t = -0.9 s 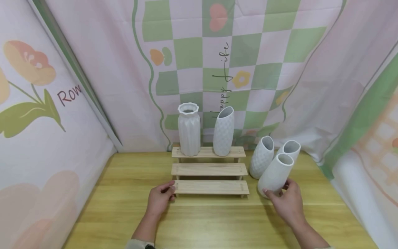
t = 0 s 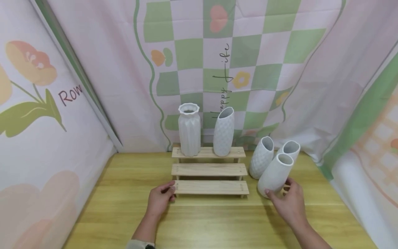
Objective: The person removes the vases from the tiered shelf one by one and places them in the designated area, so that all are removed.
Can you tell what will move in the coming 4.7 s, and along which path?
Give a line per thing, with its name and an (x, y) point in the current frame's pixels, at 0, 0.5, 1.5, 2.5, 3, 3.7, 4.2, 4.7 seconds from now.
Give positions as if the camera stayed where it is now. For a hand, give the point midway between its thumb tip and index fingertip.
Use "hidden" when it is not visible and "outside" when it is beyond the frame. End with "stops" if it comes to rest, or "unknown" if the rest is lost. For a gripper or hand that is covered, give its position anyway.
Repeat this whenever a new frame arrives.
right hand: (284, 184) (287, 185) (277, 188) (254, 179) (243, 169) (236, 152) (233, 143) (230, 141)

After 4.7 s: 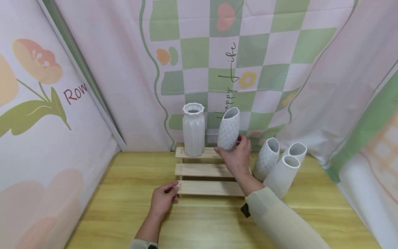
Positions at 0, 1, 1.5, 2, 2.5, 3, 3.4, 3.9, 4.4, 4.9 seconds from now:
white diamond-textured vase: (228, 131) (229, 134) (233, 139) (237, 149) (244, 156) (250, 161) (257, 166) (264, 171) (272, 177) (281, 182)
right hand: (235, 142) (237, 143) (240, 148) (244, 158) (251, 166) (257, 172) (263, 177) (268, 182) (276, 186) (284, 191)

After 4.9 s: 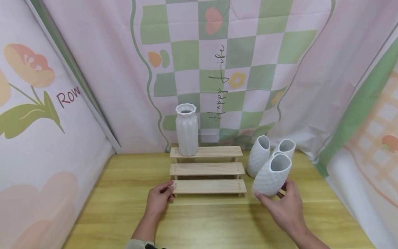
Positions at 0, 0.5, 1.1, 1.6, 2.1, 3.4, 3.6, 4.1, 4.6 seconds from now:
white diamond-textured vase: (271, 177) (278, 182) (290, 186) (296, 187) (297, 185) (296, 178) stops
right hand: (274, 186) (281, 190) (292, 196) (300, 196) (302, 193) (300, 185) (302, 185) (304, 192) (299, 199)

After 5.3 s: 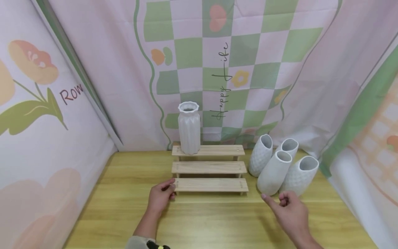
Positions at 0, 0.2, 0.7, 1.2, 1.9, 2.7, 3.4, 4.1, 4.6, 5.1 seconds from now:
white ribbed vase with scalloped rim: (190, 129) (190, 129) (190, 129) (190, 129) (190, 129) (190, 129) (190, 129) (190, 130) (193, 133) (198, 138)
right hand: (278, 197) (270, 195) (249, 187) (235, 174) (222, 159) (212, 142) (199, 134) (197, 135) (200, 139) (204, 145)

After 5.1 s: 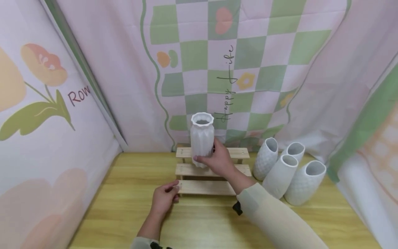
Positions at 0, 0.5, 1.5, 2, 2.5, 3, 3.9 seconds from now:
white ribbed vase with scalloped rim: (202, 140) (208, 148) (225, 167) (236, 177) (248, 184) (265, 191) (289, 197)
right hand: (208, 147) (213, 154) (230, 175) (239, 184) (251, 192) (267, 198) (290, 205)

